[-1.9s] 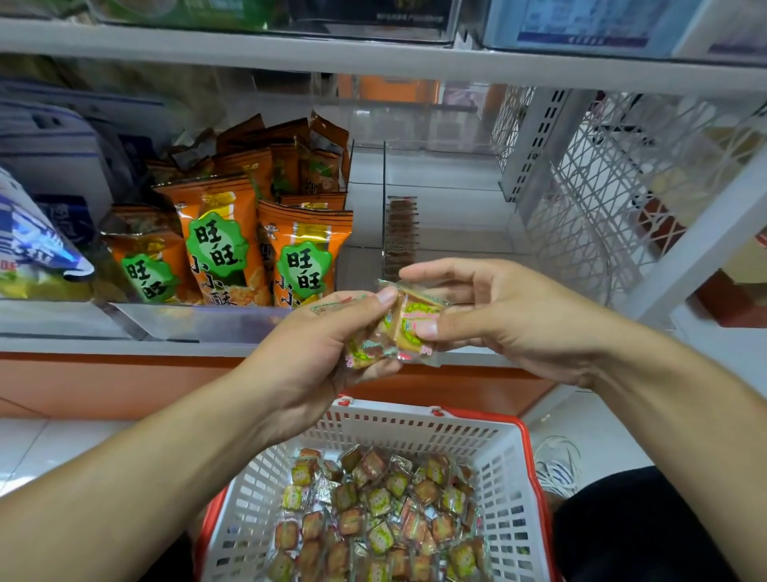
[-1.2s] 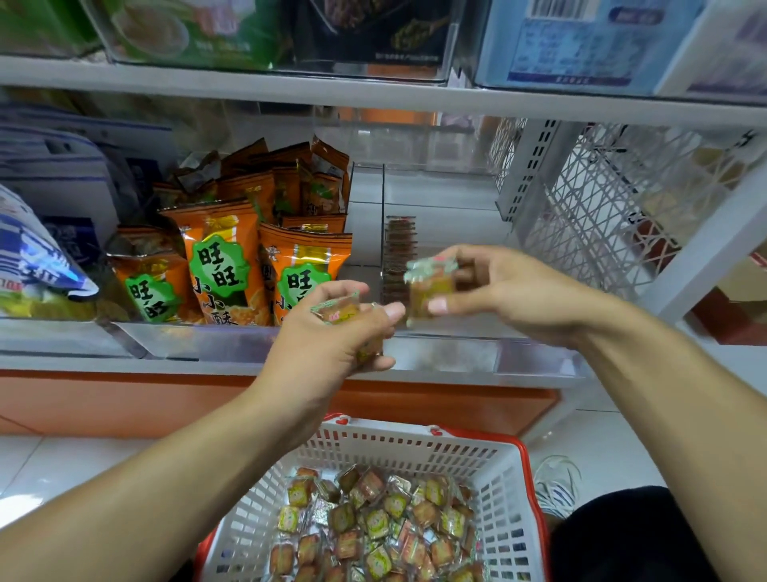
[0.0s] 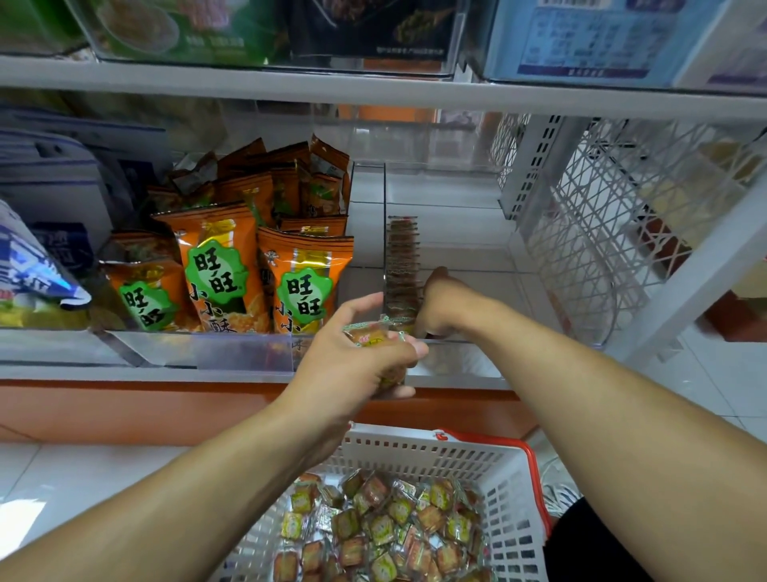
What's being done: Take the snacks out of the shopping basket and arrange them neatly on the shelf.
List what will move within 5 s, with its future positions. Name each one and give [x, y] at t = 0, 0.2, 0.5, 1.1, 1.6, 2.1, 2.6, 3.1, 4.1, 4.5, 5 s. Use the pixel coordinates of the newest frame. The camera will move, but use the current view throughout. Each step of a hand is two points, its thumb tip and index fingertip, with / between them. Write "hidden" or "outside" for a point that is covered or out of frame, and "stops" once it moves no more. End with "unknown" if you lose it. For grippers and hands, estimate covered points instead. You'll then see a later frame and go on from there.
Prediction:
small clear-wrapped snack packets: [381, 352] [380, 356] [371, 361] [385, 361] [444, 257] [405, 342] [405, 349] [406, 347] [404, 339] stops
left hand: [425, 349]/[394, 295] [413, 312]/[390, 299] [334, 283]/[374, 313] [362, 290]/[406, 333] [359, 287]/[377, 301] [418, 361]/[391, 290] [425, 380]/[403, 291] [427, 389]/[388, 289] outside outside outside
right hand: [410, 326]/[433, 284] [412, 326]/[420, 305] [397, 273]/[417, 266] [366, 367]/[365, 330] [426, 272]/[454, 238] [410, 341]/[412, 328] [423, 355]/[421, 349] [404, 357]/[411, 352] outside outside outside

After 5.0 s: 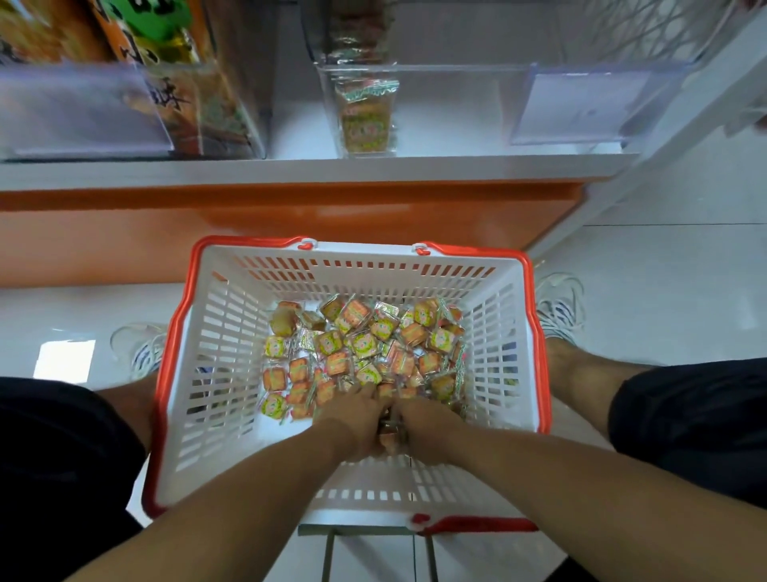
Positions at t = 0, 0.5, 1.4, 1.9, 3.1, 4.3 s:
small clear-wrapped snack packets: hidden [381, 352] hidden [329, 74] hidden hidden
left hand: [382, 450]/[387, 405] [381, 383]/[379, 353] [400, 21]/[416, 64] [420, 176]/[308, 51] [315, 9]/[360, 81] outside
right hand: [397, 437]/[390, 425] [434, 342]/[420, 335] outside [388, 55]/[366, 59] [303, 115]/[282, 18] outside

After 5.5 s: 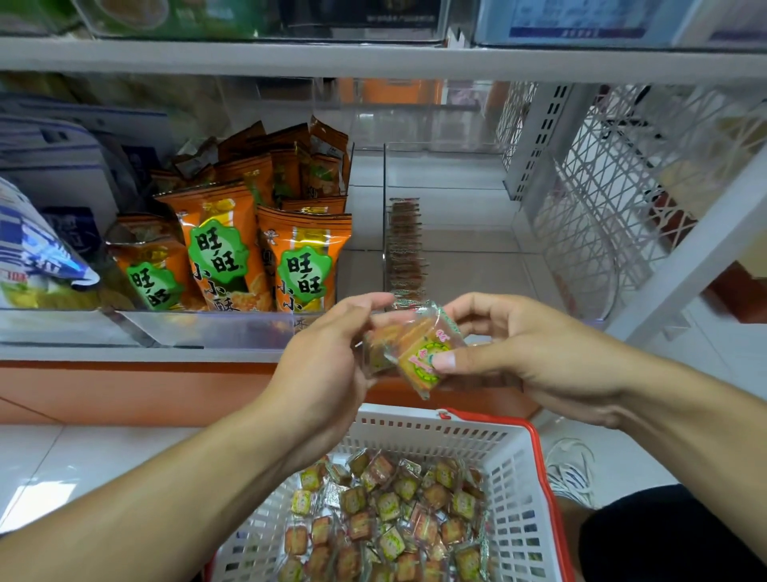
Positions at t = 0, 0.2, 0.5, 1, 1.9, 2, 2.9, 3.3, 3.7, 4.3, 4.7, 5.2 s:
small clear-wrapped snack packets: [411, 347] [405, 337] [393, 321] [449, 244] [433, 227] stops
small clear-wrapped snack packets: hidden hidden hidden hidden hidden hidden hidden hidden outside [454, 422] [432, 309] [409, 294]
small clear-wrapped snack packets: hidden hidden hidden hidden hidden hidden hidden hidden outside [384, 399] [384, 365] [362, 314]
left hand: [364, 303]/[398, 298] [367, 303]/[392, 288] [363, 283]/[394, 254] [432, 293]/[395, 203] [435, 302]/[412, 233] [419, 299]/[407, 247] outside/[373, 573] outside/[410, 572] outside [391, 419]/[401, 408] [407, 328]/[436, 339] [390, 281]/[412, 281]
right hand: [441, 373]/[429, 341] [421, 351]/[416, 324] [398, 337]/[372, 313] [437, 260]/[450, 237] [433, 228]/[458, 204] [457, 207]/[458, 182] outside outside [447, 577]/[434, 551] [467, 432]/[435, 387] [447, 322]/[434, 274] [428, 316]/[417, 255]

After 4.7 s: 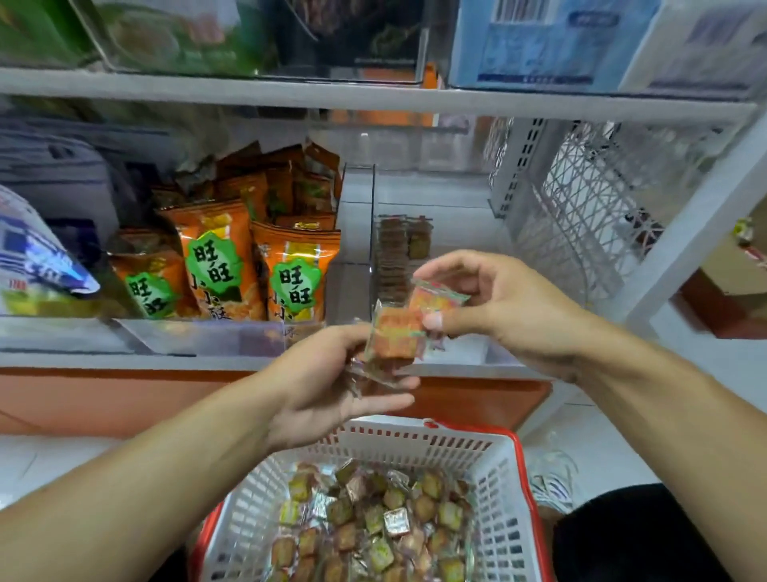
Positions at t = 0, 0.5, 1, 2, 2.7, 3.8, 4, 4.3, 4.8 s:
small clear-wrapped snack packets: [413, 319] [392, 305] [405, 302] [432, 301] [409, 351] [451, 257] [431, 252] [423, 258] [422, 263]
small clear-wrapped snack packets: [369, 372] [349, 323] [349, 306] [354, 316] [356, 345] [396, 318] [404, 317] [404, 313] [404, 311]
left hand: [391, 337]/[418, 347] [373, 293]/[394, 293] [390, 315]/[401, 298] [367, 282]/[368, 290] [389, 295]/[385, 319] [426, 290]/[376, 249] [429, 295]/[386, 253] [427, 294]/[380, 253] [420, 276]/[378, 253]
right hand: [427, 331]/[416, 287] [407, 325]/[398, 269] [414, 303]/[428, 253] [432, 282]/[414, 284] [423, 384]/[400, 338] [439, 277]/[452, 245] [422, 271]/[432, 245] [428, 249]/[447, 218] [419, 254]/[445, 216]

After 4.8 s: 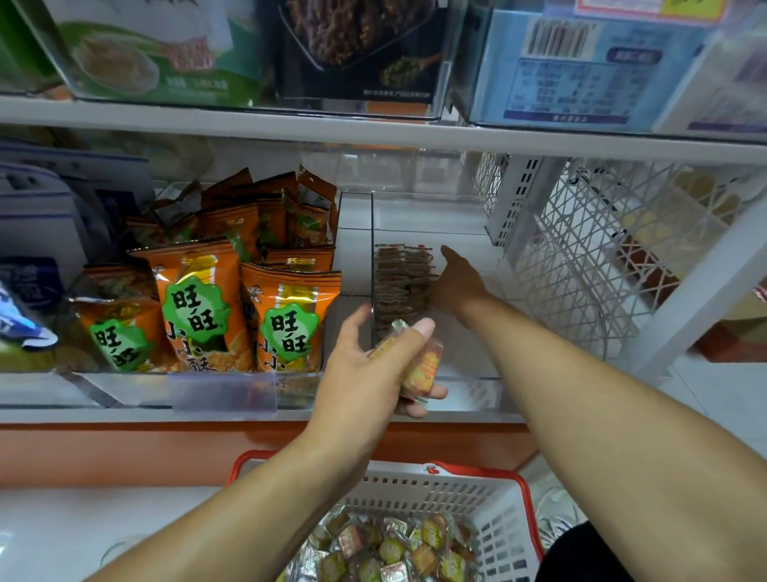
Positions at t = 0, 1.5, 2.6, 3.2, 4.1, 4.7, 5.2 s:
small clear-wrapped snack packets: [411, 360] [371, 381] [426, 307] stops
left hand: [432, 324]/[382, 295] [334, 310]/[369, 317] [414, 364]/[384, 288] [465, 547]/[448, 531] outside outside [404, 546]/[414, 527]
right hand: [419, 286]/[444, 245] [361, 419]/[363, 350] [427, 301]/[444, 265] [440, 294]/[422, 279] outside outside [431, 560]/[422, 566]

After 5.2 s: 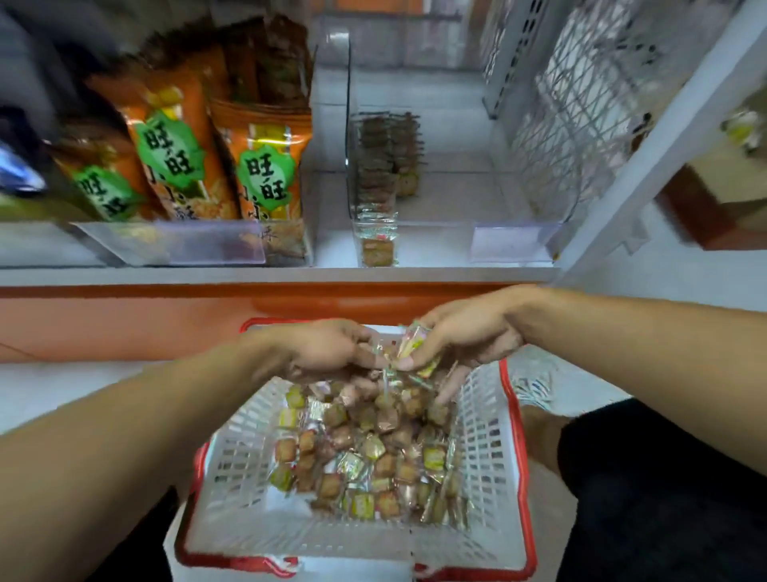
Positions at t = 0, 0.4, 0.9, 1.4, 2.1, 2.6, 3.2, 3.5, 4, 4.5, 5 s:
small clear-wrapped snack packets: [419, 353] [402, 163] [381, 185] [387, 212] [384, 189] [392, 189] [414, 192] [407, 199] hidden hidden hidden
small clear-wrapped snack packets: [374, 359] [362, 214] [344, 217] [346, 226] [325, 171] [336, 188] [380, 222] [385, 220] [360, 193] [366, 192] [380, 211]
left hand: [385, 374]/[396, 366] [356, 159]/[403, 180] [356, 175]/[384, 186] [359, 160]/[377, 198] [357, 158]/[359, 172] [323, 151]/[357, 165] [378, 184]/[359, 176] [384, 187]/[363, 177] [346, 161]/[344, 162] [321, 151]/[355, 167] [361, 153]/[375, 168]
right hand: [404, 374]/[397, 381] [372, 158]/[378, 161] [358, 205]/[386, 152] [384, 232]/[368, 191] [386, 208]/[380, 168] [394, 219]/[395, 179] [426, 191]/[426, 160] [403, 196]/[424, 163] [345, 145]/[353, 155] [381, 214]/[382, 186] [384, 237]/[381, 199]

